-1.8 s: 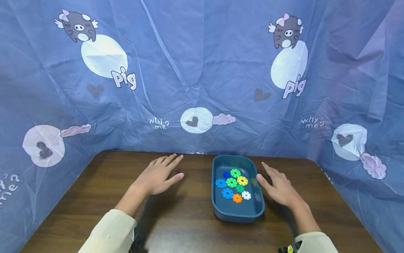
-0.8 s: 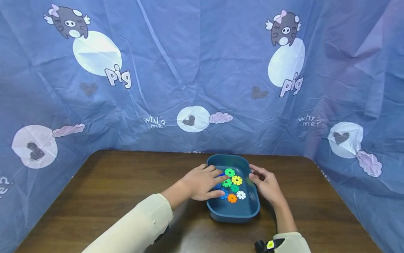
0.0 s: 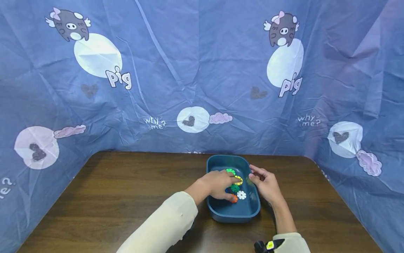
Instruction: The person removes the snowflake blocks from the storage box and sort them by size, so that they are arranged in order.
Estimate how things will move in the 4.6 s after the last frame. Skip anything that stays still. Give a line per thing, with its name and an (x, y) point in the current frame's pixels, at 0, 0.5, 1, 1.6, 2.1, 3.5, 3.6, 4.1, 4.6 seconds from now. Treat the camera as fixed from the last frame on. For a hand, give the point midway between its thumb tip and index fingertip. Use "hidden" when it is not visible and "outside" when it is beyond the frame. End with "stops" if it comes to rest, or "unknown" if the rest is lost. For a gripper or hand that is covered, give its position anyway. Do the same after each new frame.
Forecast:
large light green snowflake block: (228, 182) (228, 182) (228, 182) (229, 180) (231, 165) (193, 159) stops
left hand: (235, 187) (228, 181) (228, 179) (226, 175) (226, 161) (189, 156) (189, 157) (193, 150) (217, 153)

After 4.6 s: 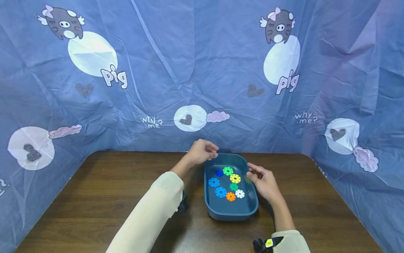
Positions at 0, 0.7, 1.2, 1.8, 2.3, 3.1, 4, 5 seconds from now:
large yellow snowflake block: (235, 179) (235, 179) (235, 179) (235, 179) (235, 180) (233, 178) (209, 150) (182, 158)
left hand: (215, 152) (229, 163) (232, 173) (235, 176) (234, 178) (230, 173) (205, 147) (179, 155)

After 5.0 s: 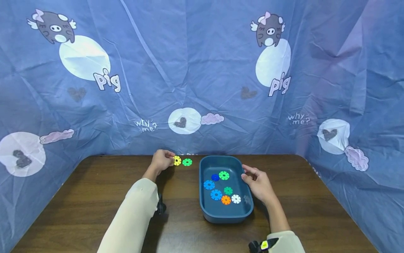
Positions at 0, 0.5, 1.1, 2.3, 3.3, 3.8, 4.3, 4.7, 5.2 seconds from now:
large blue snowflake block: (216, 195) (216, 195) (216, 195) (216, 195) (218, 194) (223, 191) (219, 172) (201, 161) (178, 154)
left hand: (174, 157) (174, 157) (183, 149) (222, 185) (220, 191) (223, 184) (216, 167) (199, 156) (175, 151)

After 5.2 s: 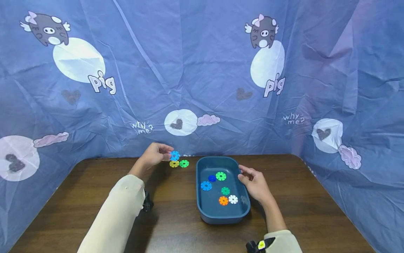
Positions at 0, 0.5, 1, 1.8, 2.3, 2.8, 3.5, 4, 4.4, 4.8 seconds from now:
large blue snowflake block: (175, 155) (164, 158) (165, 163) stops
left hand: (172, 153) (162, 156) (163, 160) (161, 160) (176, 150) (199, 152) (221, 167) (222, 172) (222, 173) (223, 177)

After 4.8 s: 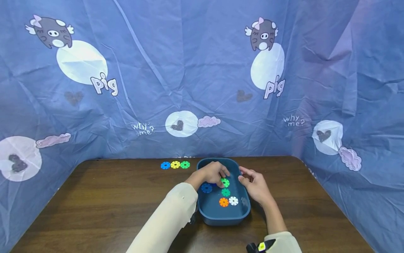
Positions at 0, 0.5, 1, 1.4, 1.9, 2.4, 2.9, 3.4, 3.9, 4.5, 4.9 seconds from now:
large light green snowflake block: (225, 183) (225, 182) (225, 182) (224, 182) (222, 177) (209, 164) (185, 160) (164, 161) (156, 163) stops
left hand: (224, 178) (224, 179) (224, 180) (222, 177) (219, 171) (206, 159) (182, 155) (162, 159) (155, 160) stops

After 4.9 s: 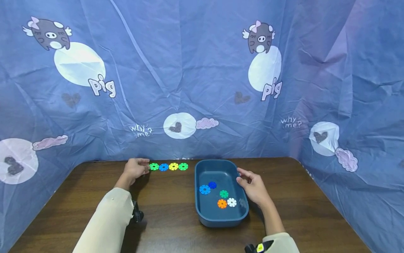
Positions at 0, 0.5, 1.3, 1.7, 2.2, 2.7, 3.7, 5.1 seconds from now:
large blue snowflake block: (205, 189) (205, 189) (205, 189) (205, 189) (205, 189) (205, 189) (214, 196) (214, 198)
left hand: (150, 163) (149, 162) (176, 153) (194, 158) (212, 172) (221, 180) (223, 186) (215, 193)

